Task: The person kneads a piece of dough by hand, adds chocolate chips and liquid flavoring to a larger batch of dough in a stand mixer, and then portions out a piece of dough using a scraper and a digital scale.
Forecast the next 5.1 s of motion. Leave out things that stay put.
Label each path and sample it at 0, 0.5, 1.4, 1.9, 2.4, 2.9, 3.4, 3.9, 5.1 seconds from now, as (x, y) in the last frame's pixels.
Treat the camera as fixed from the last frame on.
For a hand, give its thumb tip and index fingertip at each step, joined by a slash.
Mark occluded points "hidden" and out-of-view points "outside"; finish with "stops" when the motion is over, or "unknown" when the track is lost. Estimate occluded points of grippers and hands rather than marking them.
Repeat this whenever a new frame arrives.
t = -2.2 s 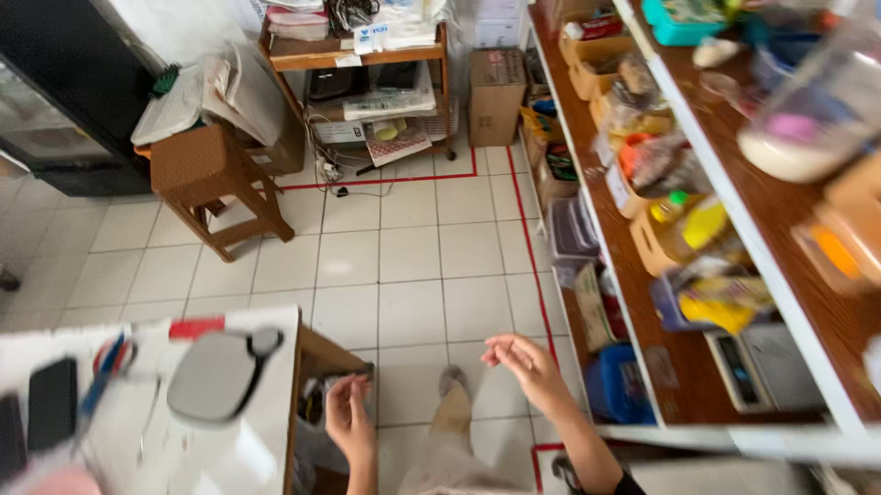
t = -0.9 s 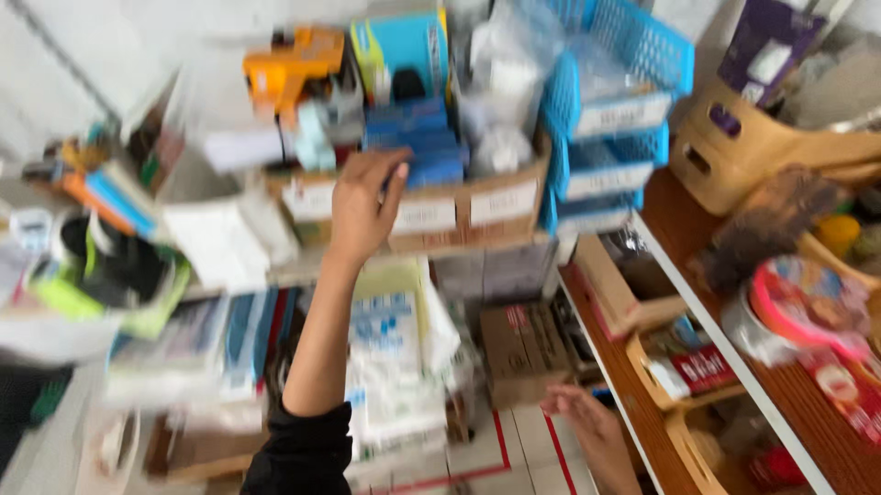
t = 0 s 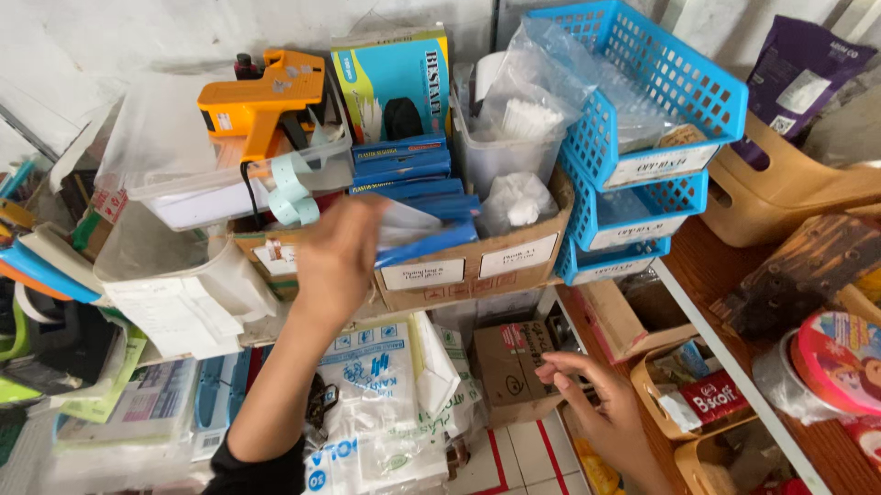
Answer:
clear plastic piping bag: (403, 220) (492, 428) (577, 403) (526, 410) (324, 398) (362, 399) (406, 409) outside hidden
clear plastic piping bag: hidden hidden hidden hidden (560, 283) (388, 249) (395, 233) hidden hidden
left hand: (374, 218)/(373, 213) (495, 393)/(475, 365) (528, 338)/(532, 353) (476, 350)/(499, 369) (266, 389)/(272, 391) (309, 372)/(329, 384) (366, 359)/(380, 359) outside/(546, 483) unknown
right hand: (559, 376)/(547, 357) (536, 435)/(550, 401) (649, 444)/(690, 430) (578, 404)/(577, 403) (525, 310)/(531, 307) (363, 274)/(429, 251) (419, 237)/(407, 218) outside unknown

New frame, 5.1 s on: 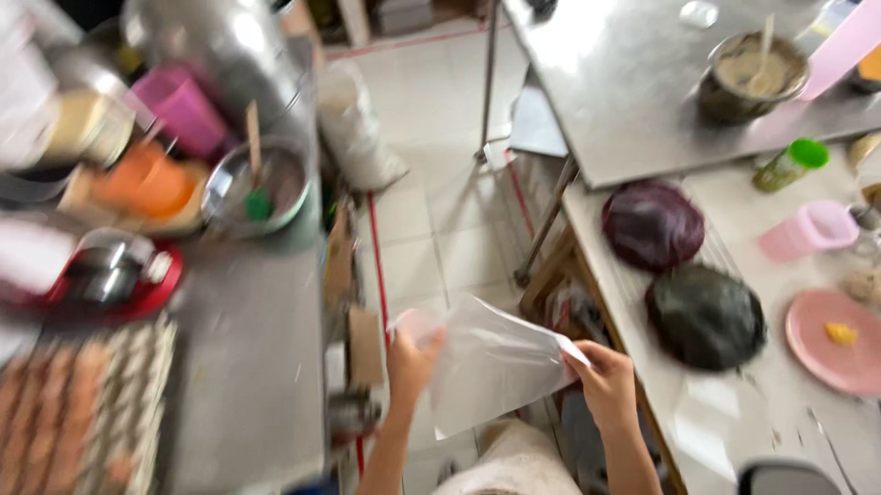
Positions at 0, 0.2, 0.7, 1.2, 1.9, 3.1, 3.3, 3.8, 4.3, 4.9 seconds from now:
clear plastic piping bag: (493, 364) (504, 275) (462, 120) outside outside outside outside outside outside outside
orange dough scraper: (869, 65) (869, 65) (869, 65) (869, 65) (869, 65) (869, 65) (869, 65) (869, 65) (875, 83) outside
left hand: (439, 335)/(411, 317) (513, 262)/(475, 242) (450, 105)/(451, 103) outside outside outside outside outside outside outside
right hand: (567, 353)/(561, 361) (544, 244)/(549, 261) (460, 29)/(465, 50) outside outside outside outside outside/(831, 6) (866, 84)/(850, 87) outside

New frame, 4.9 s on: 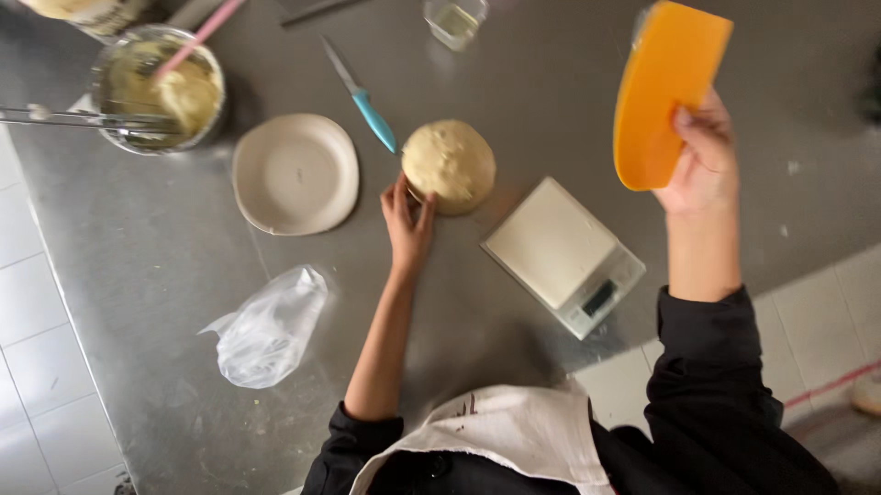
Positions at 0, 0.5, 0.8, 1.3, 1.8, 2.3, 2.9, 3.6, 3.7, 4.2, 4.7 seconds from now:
orange dough scraper: (668, 94) (632, 265) (454, 182) (413, 181) (454, 185) (401, 197) (495, 192) (729, 238) (723, 227) (718, 231) (444, 212)
small chocolate chip dough piece: hidden hidden hidden hidden hidden hidden (403, 228) (557, 254) stops
left hand: (431, 194)/(404, 172) (422, 190)/(403, 169) (419, 191)/(403, 169) (420, 195)/(395, 174) (411, 203)/(400, 180) (416, 221)/(406, 195) (431, 244)/(412, 211) (472, 229)/(440, 216) (472, 224)/(441, 215) (441, 212)/(436, 202) (429, 226)/(425, 217)
right hand: (671, 124)/(667, 102) (642, 254)/(636, 244) (466, 197)/(471, 179) (434, 193)/(420, 163) (454, 199)/(463, 177) (424, 199)/(405, 181) (502, 202)/(508, 176) (728, 241)/(748, 232) (718, 234)/(737, 225) (715, 233)/(731, 224) (462, 239)/(460, 193)

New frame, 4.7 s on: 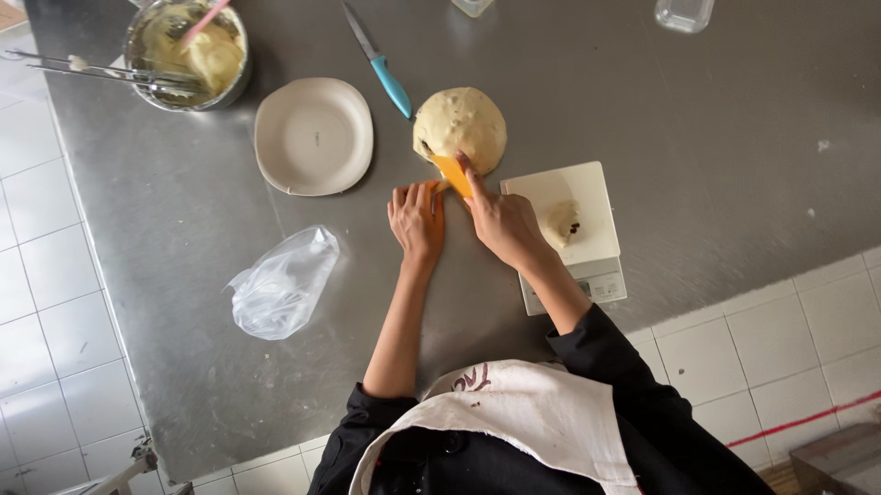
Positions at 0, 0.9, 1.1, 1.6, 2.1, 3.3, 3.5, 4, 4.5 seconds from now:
orange dough scraper: (453, 173) (662, 199) (709, 218) (726, 213) (715, 209) (438, 166) (438, 164) (710, 190) (776, 232)
left hand: (439, 192)/(434, 183) (535, 251)/(522, 203) (586, 279)/(590, 221) (463, 193)/(429, 173) (460, 181)/(439, 166) (443, 195)/(432, 177) (434, 194)/(424, 177) (552, 236)/(556, 206) (559, 239)/(559, 219)
right hand: (469, 203)/(469, 155) (663, 200)/(682, 182) (710, 224)/(730, 207) (729, 216)/(745, 203) (716, 214)/(735, 199) (460, 187)/(451, 154) (445, 177)/(446, 149) (710, 198)/(742, 175) (773, 241)/(800, 224)

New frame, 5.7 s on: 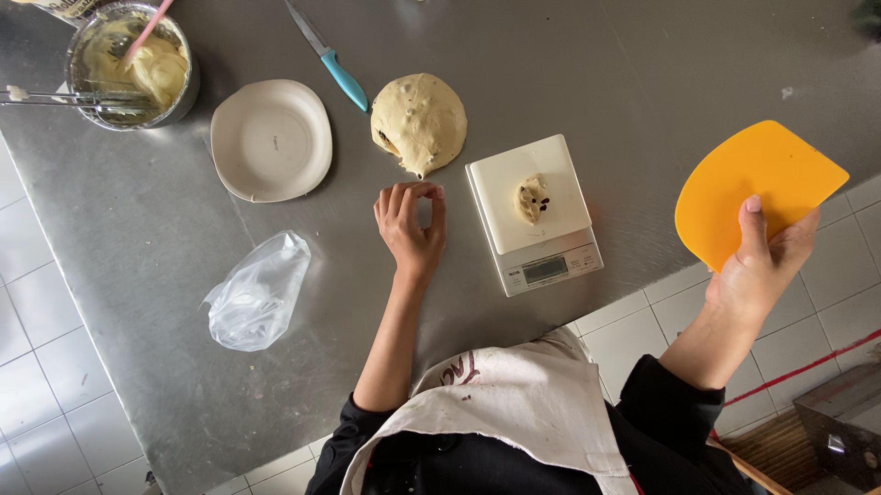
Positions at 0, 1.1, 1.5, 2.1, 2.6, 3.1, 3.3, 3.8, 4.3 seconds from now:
orange dough scraper: (754, 188) (682, 177) (442, 249) (413, 251) stops
small chocolate chip dough piece: (530, 198) (397, 220) (246, 377) outside outside outside outside outside outside
left hand: (437, 188)/(435, 189) (386, 195)/(393, 198) (226, 355)/(231, 362) outside outside outside outside outside outside
right hand: (753, 198)/(775, 184) (700, 184)/(711, 160) (451, 245)/(456, 209) outside (279, 428)/(238, 412) (249, 458)/(198, 451) (167, 359)/(128, 331) (233, 354)/(201, 317) (260, 492)/(236, 493)

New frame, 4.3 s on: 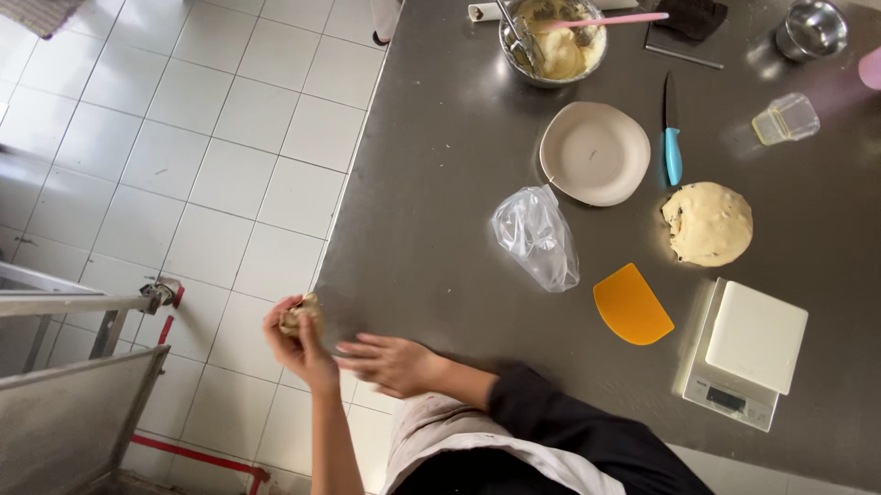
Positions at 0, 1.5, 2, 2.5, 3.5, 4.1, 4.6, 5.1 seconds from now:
orange dough scraper: (632, 305) (841, 233) (682, 220) (747, 298) (615, 265) outside outside outside
large chocolate chip dough ball: (708, 223) (721, 219) (631, 242) (656, 266) stops
small chocolate chip dough piece: (299, 316) (362, 292) stops
small chocolate chip dough piece: hidden hidden hidden hidden (582, 282) (788, 342) stops
left hand: (304, 316)/(292, 304) (728, 204)/(711, 181) (622, 221)/(627, 211) (645, 260)/(633, 229) (597, 303)/(577, 266) (770, 363)/(801, 326) (615, 265)/(613, 246) (618, 271)/(616, 257)
right hand: (376, 388)/(357, 374) (842, 231)/(852, 226) (691, 216)/(696, 200) (746, 297)/(768, 288) (621, 276)/(638, 258) outside outside outside

